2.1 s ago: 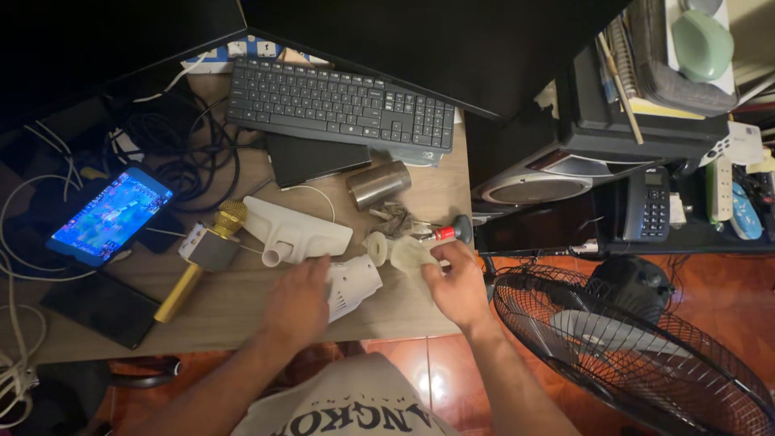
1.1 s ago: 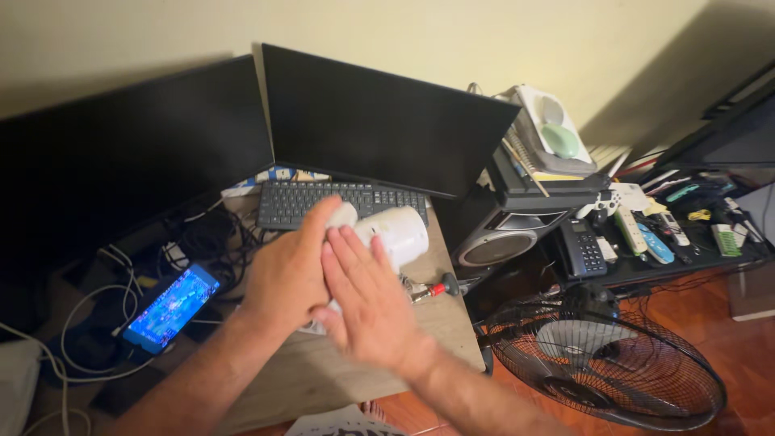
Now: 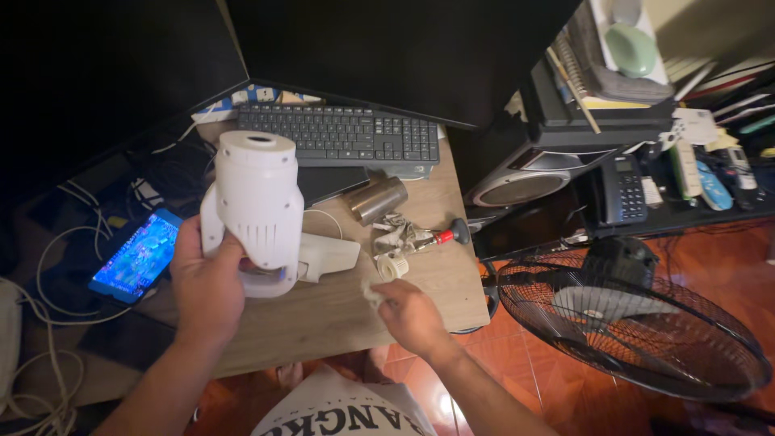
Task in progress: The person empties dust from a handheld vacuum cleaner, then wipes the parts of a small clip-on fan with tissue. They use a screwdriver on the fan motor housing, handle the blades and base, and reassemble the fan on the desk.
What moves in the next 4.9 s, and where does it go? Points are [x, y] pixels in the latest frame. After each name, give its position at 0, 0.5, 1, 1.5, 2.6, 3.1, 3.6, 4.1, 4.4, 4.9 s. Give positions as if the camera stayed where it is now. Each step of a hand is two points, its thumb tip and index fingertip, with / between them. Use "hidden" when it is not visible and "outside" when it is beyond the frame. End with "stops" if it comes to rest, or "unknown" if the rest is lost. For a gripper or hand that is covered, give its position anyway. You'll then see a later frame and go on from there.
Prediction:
white handheld vacuum body: [257, 216] [276, 257] [341, 305] [330, 302] [313, 310] stops
translucent brown dust cup: [377, 200] [377, 200] [377, 200] [375, 204] [329, 267] [291, 254] [274, 271] [294, 242] [307, 248] [259, 213]
cream cone vacuum filter: [391, 265] [398, 265] [412, 277] [405, 273] [405, 273] [415, 283] [415, 271] stops
white crumpled tissue: [373, 288] [369, 304] stops
dirty gray crumpled tissue: [398, 235] [398, 235] [398, 235] [398, 235] [398, 235] [398, 235] [398, 235] [363, 218] [346, 259] [360, 217]
left hand: [238, 228]/[228, 216] [255, 274]/[241, 266] [321, 329]/[318, 304] [311, 325]/[307, 300] [336, 307]/[306, 240] [303, 290]/[261, 234] [285, 295]/[244, 259] [292, 276]/[249, 232] [311, 270]/[272, 198] [285, 251]/[200, 160]
right hand: [378, 302]/[370, 284] [406, 275]/[405, 256] [424, 267]/[420, 258] [379, 225]/[368, 180] [399, 289]/[403, 251] [418, 284]/[416, 270] [389, 273]/[391, 257] [381, 218]/[377, 214] [400, 224]/[334, 227] [444, 168]/[372, 172]

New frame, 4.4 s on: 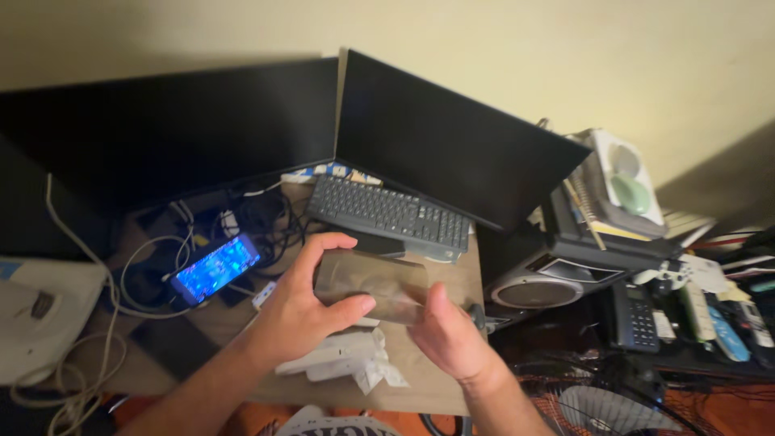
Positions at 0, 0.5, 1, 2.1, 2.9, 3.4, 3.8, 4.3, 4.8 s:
translucent brown dust cup: [371, 286] [366, 244] [367, 260] [403, 259] [383, 253] [394, 264] [388, 271] [383, 241] [324, 279]
dirty gray crumpled tissue: [406, 294] [446, 247] [414, 255] [446, 256] [435, 228] [428, 211] [445, 226] [462, 241] [428, 328]
left hand: [368, 305]/[352, 245] [366, 278]/[340, 205] [356, 303]/[342, 223] [383, 300]/[367, 209] [396, 285]/[378, 203] [408, 298]/[391, 223] [374, 277]/[378, 214] [349, 251]/[364, 232] [304, 289]/[304, 278]
right hand: [441, 287]/[386, 280] [486, 244]/[435, 238] [468, 248]/[422, 237] [436, 289]/[472, 196] [409, 279]/[429, 208] [436, 202]/[411, 178] [451, 201]/[386, 218] [477, 223]/[457, 211] [439, 310]/[454, 292]

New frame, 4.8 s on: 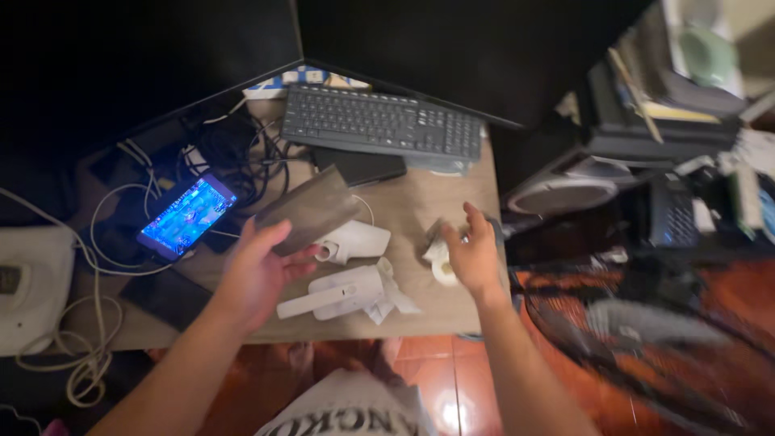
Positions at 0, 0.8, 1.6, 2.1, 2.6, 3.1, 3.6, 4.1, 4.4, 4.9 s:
white handheld vacuum body: [337, 293] [337, 293] [337, 293] [348, 306] [370, 244] [371, 229] [383, 214] [415, 182] [422, 192] [416, 205]
translucent brown dust cup: [308, 212] [355, 257] [322, 296] [331, 275] [332, 181] [353, 133] [366, 105] [374, 69] [369, 75] outside
cream cone vacuum filter: [444, 270] [444, 270] [396, 288] [399, 286] [464, 177] [451, 218] [469, 120] [519, 45] [502, 31] [448, 40]
dirty gray crumpled tissue: [436, 246] [420, 239] stops
left hand: [284, 228]/[285, 214] [328, 271]/[334, 252] [301, 288]/[297, 274] [314, 281]/[299, 268] [263, 194]/[300, 184] [250, 152]/[310, 128] [263, 130]/[348, 111] [279, 97]/[371, 95] [281, 99]/[365, 81] unknown
right hand: [447, 227]/[463, 206] [443, 262]/[466, 223] [408, 287]/[405, 285] [410, 283]/[403, 283] [466, 216]/[488, 204] [454, 255]/[528, 194] [448, 159]/outside [457, 225]/outside [417, 182]/[539, 37] [403, 177]/[495, 36]

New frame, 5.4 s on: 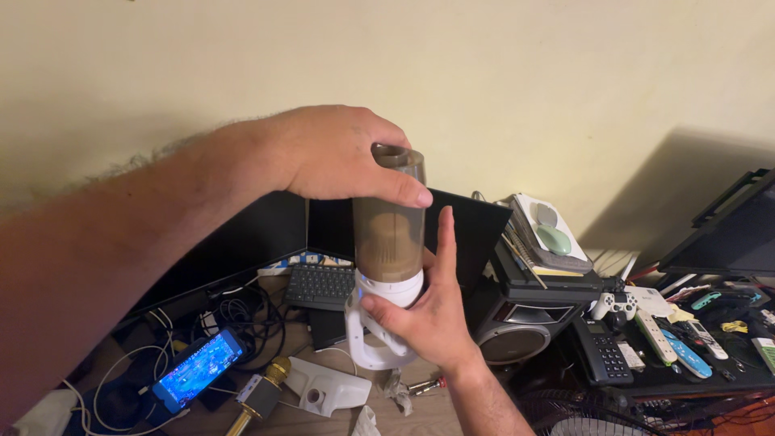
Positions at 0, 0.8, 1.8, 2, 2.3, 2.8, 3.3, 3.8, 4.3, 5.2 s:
white handheld vacuum body: [383, 315] [379, 325] [379, 391] [415, 432] [408, 426] [389, 420] [401, 401] stops
translucent brown dust cup: [389, 216] [390, 228] [411, 313] [408, 363] [385, 369] [368, 357] [361, 369] stops
white vacuum floor nozzle: [327, 388] [327, 388] [327, 388] [323, 379] [329, 372] [325, 346] [320, 365] [330, 332] [329, 301] [334, 271]
dirty gray crumpled tissue: [397, 390] [397, 390] [397, 390] [397, 390] [395, 383] [392, 373] [390, 365] [369, 356] [331, 340] [331, 296]
left hand: [425, 208]/[404, 166] [402, 233]/[412, 169] [322, 418]/[306, 381] [332, 415]/[311, 388] [324, 401]/[311, 390] [289, 376]/[290, 364] [291, 385]/[292, 376] [325, 334]/[322, 337] [327, 251]/[330, 267] [338, 212]/[334, 236]
right hand: [369, 302]/[453, 211] [372, 304]/[430, 196] [396, 359]/[420, 323] [402, 410]/[433, 358] [387, 414]/[413, 360] [366, 394]/[391, 356] [399, 374]/[397, 367] [342, 403]/[337, 363] [362, 367]/[349, 320] [336, 351]/[333, 323]

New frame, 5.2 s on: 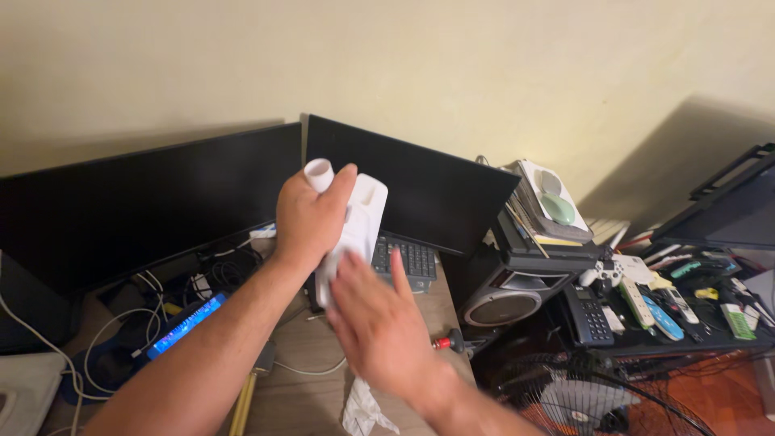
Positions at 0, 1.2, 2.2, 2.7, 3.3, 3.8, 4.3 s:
white vacuum floor nozzle: [350, 236] [341, 298] [350, 271] [364, 220] [351, 211] [326, 232] [379, 370]
dirty gray crumpled tissue: [339, 260] hidden [409, 283] [369, 276] [383, 264] [393, 256] [428, 284]
left hand: [349, 171]/[344, 198] [352, 216]/[348, 236] [291, 180]/[323, 200] [317, 188]/[353, 199] [308, 176]/[352, 186] [297, 200]/[318, 210] [396, 339]/[383, 334]
right hand: [346, 317]/[343, 289] [420, 229]/[409, 229] [434, 257]/[413, 245] [393, 246]/[385, 227] [373, 251]/[352, 225] [419, 254]/[415, 240] [408, 313]/[406, 291]

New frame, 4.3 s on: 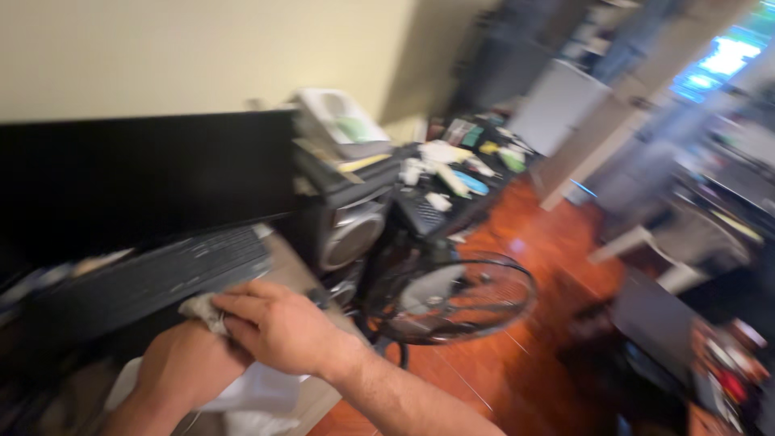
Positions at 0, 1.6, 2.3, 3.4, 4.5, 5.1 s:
white handheld vacuum body: [284, 350] [284, 350] [284, 350] [284, 350] [330, 280] [313, 295]
translucent brown dust cup: [219, 349] [219, 349] [219, 349] [219, 349] [231, 302] [198, 318]
cream cone vacuum filter: hidden hidden hidden hidden [269, 296] [240, 311]
white vacuum floor nozzle: [248, 388] [397, 283] [160, 277] [195, 398] outside outside
dirty gray crumpled tissue: [203, 311] [394, 353] hidden [257, 290] hidden hidden
left hand: [251, 346]/[236, 349] [378, 314]/[390, 284] [257, 336]/[241, 272] [163, 374]/[133, 384] [47, 373]/[33, 360] [20, 397]/outside
right hand: [233, 327]/[219, 305] [390, 372]/[388, 359] [249, 322]/[247, 298] [264, 313]/[277, 274] [355, 279]/[328, 255] [345, 291]/[320, 262]

